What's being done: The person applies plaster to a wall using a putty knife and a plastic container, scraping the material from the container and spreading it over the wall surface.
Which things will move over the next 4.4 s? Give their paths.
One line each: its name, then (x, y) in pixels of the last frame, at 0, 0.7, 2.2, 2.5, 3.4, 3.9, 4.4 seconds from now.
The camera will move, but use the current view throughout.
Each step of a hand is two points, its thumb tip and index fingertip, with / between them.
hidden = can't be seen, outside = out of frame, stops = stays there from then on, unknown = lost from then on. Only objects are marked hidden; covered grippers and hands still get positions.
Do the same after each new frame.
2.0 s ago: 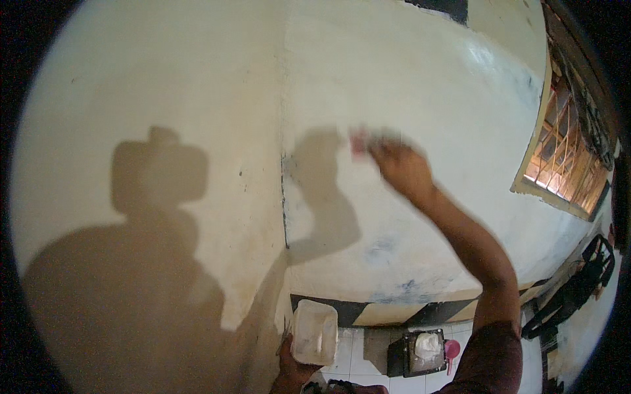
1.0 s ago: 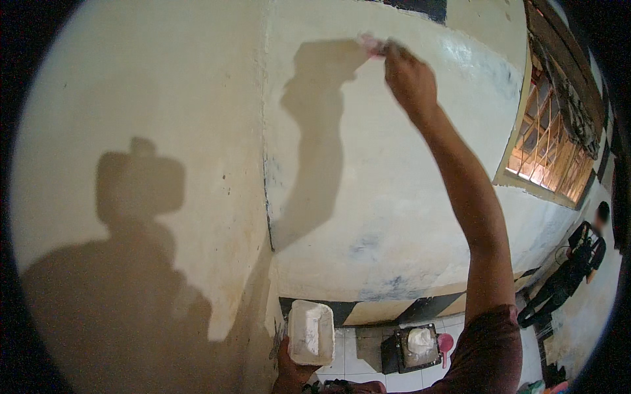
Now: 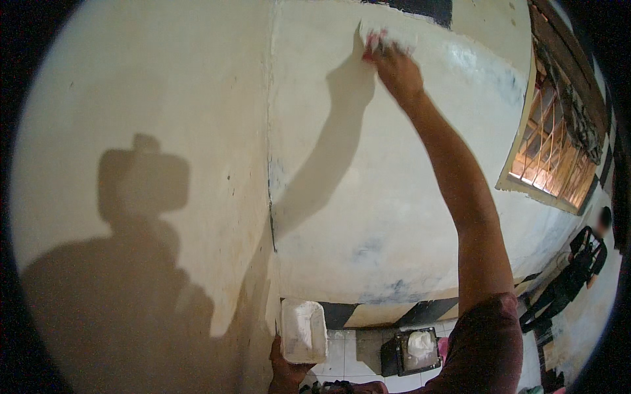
white plastic plaster container: (304, 331) (305, 332) (314, 324) (321, 323) (323, 322) (319, 323) (314, 318)
red putty knife: (386, 45) (403, 119) (409, 183) (391, 267) (388, 203) (405, 82) (345, 274)
left hand: (276, 337)/(299, 328) (280, 334)/(301, 326) (289, 326)/(311, 320) (295, 324)/(316, 319) (297, 322)/(320, 318) (292, 322)/(315, 316) (287, 321)/(313, 313)
right hand: (371, 63)/(376, 39) (406, 135)/(399, 124) (414, 181)/(412, 169) (397, 275)/(391, 262) (383, 220)/(382, 202) (398, 107)/(391, 85) (345, 282)/(339, 269)

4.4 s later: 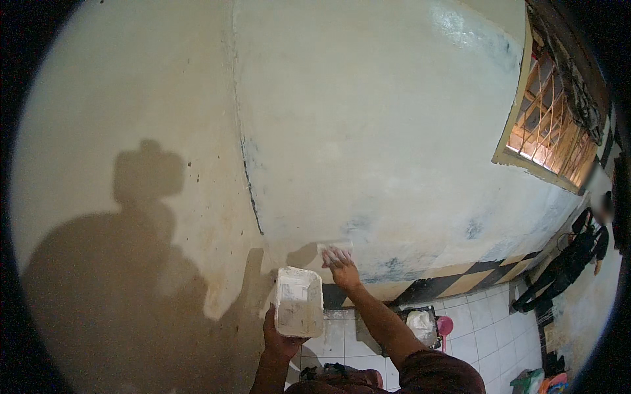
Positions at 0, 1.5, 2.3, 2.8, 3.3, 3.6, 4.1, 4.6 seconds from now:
white plastic plaster container: (299, 302) (384, 260) (382, 259) (366, 260) (365, 266) (381, 264) (378, 264) (372, 265)
red putty knife: (334, 254) (408, 263) (407, 254) (392, 260) (382, 260) (385, 264) (399, 259) (399, 264)
left hand: (272, 306)/(298, 297) (360, 259)/(370, 253) (357, 260)/(368, 253) (338, 264)/(351, 257) (339, 266)/(351, 260) (349, 270)/(363, 261) (350, 267)/(364, 260) (345, 270)/(362, 263)
right hand: (334, 262)/(327, 249) (414, 266)/(410, 269) (414, 251)/(410, 255) (397, 261)/(393, 263) (394, 262)/(386, 260) (393, 261)/(387, 260) (407, 258)/(404, 257) (405, 267)/(403, 267)

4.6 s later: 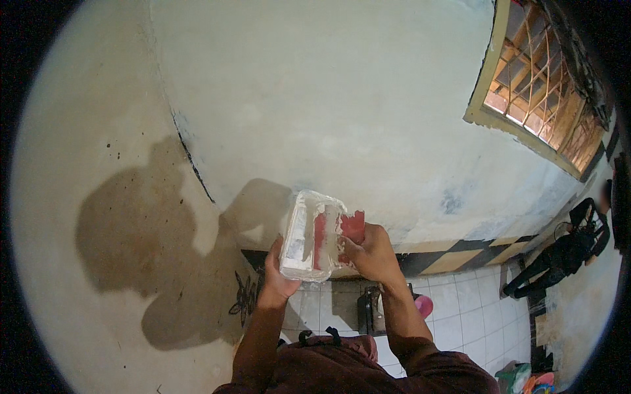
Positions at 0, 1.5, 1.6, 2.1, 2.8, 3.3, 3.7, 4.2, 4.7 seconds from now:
white plastic plaster container: (312, 235) (309, 230) (306, 227) (306, 228) (307, 221) (297, 221) (307, 224) stops
red putty knife: (336, 236) (329, 235) (330, 233) (328, 234) (322, 245) (324, 238) (325, 233) stops
left hand: (278, 239)/(299, 233) (272, 232)/(290, 223) (270, 231)/(288, 221) (272, 231)/(290, 222) (276, 229)/(293, 221) (269, 230)/(287, 219) (272, 231)/(292, 222) (274, 232)/(292, 224) (271, 235)/(291, 228)
right hand: (342, 240)/(342, 240) (335, 239)/(338, 237) (334, 238)/(336, 237) (339, 234)/(333, 237) (331, 246)/(327, 245) (334, 242)/(329, 244) (331, 238)/(327, 239) (330, 236)/(330, 234) (327, 242)/(329, 228)

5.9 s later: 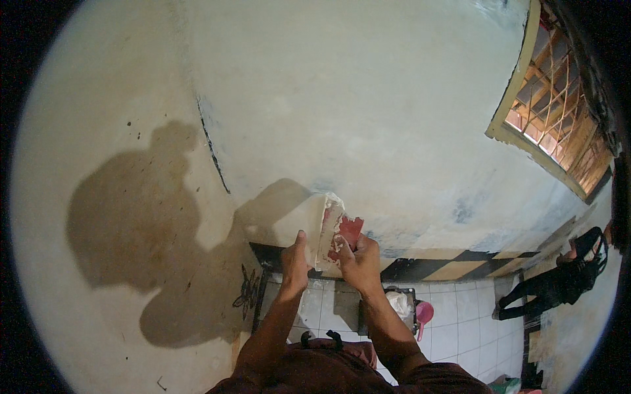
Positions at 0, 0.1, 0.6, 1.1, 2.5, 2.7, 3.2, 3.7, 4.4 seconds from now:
white plastic plaster container: (318, 230) (316, 232) (322, 234) (321, 249) (233, 289) (230, 296) (236, 305) (236, 305) (262, 279)
red putty knife: (339, 231) (339, 233) (345, 228) (338, 250) (271, 236) (267, 227) (282, 221) (281, 230) (313, 248)
left hand: (300, 233)/(310, 239) (296, 233)/(306, 236) (296, 238)/(312, 234) (302, 257)/(315, 253) (206, 294)/(225, 287) (205, 299)/(224, 293) (209, 309)/(225, 303) (212, 308)/(228, 301) (237, 282)/(253, 277)
right hand: (338, 238)/(336, 237) (339, 240)/(338, 235) (347, 236)/(343, 240) (340, 253)/(336, 257) (269, 241)/(266, 239) (268, 224)/(265, 223) (276, 228)/(274, 228) (282, 235)/(278, 235) (317, 259)/(317, 255)

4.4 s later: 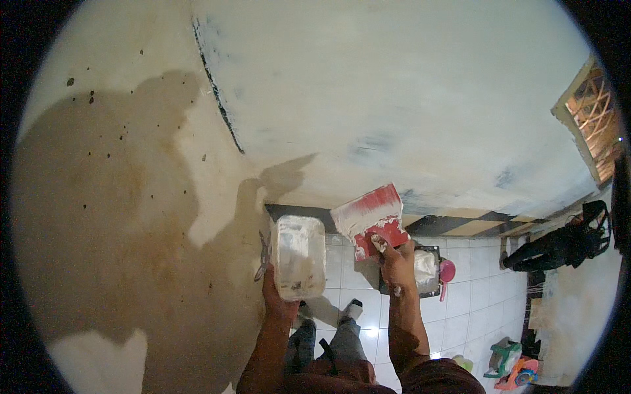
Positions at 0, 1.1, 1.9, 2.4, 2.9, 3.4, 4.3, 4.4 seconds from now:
white plastic plaster container: (300, 257) (364, 227) (348, 225) (284, 251) (271, 278) (275, 278) (283, 276) (282, 277)
red putty knife: (371, 221) (389, 233) (378, 224) (347, 226) (336, 210) (349, 217) (330, 205) (327, 200)
left hand: (269, 265)/(287, 254) (333, 233)/(350, 226) (319, 236)/(333, 225) (254, 265)/(272, 248) (243, 289)/(258, 276) (247, 285)/(262, 274) (256, 282)/(272, 272) (254, 283)/(270, 273)
right hand: (377, 235)/(375, 229) (395, 242)/(390, 242) (390, 231)/(382, 233) (352, 233)/(349, 229) (334, 214)/(334, 211) (352, 212)/(349, 211) (325, 207)/(326, 205) (320, 202)/(320, 201)

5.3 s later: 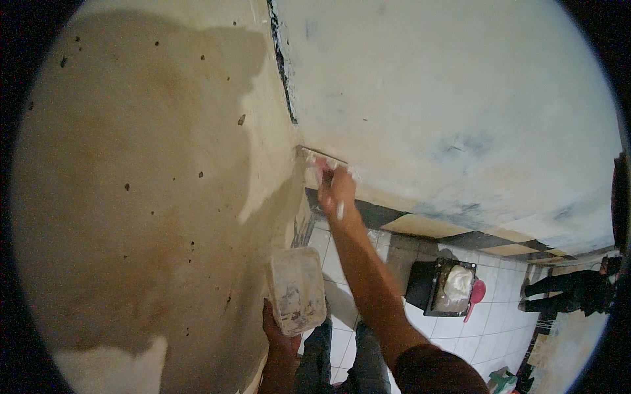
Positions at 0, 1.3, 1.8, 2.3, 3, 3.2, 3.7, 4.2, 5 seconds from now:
white plastic plaster container: (298, 291) (326, 278) (394, 244) (495, 246) (536, 230) (530, 218) (518, 216) (479, 220) (360, 302)
red putty knife: (324, 164) (410, 155) (510, 259) (521, 267) (545, 241) (550, 238) (539, 240) (545, 237) (429, 242)
left hand: (272, 296)/(291, 282) (286, 288)/(309, 271) (344, 258)/(369, 238) (453, 239)/(478, 227) (509, 226)/(526, 210) (503, 212)/(517, 202) (494, 211)/(489, 199) (454, 215)/(458, 206) (330, 313)/(348, 297)
right hand: (340, 170)/(338, 169) (412, 160)/(412, 151) (517, 276)/(514, 266) (523, 284)/(527, 258) (550, 256)/(541, 248) (552, 248)/(541, 246) (548, 241)/(542, 234) (559, 245)/(553, 232) (434, 248)/(432, 245)

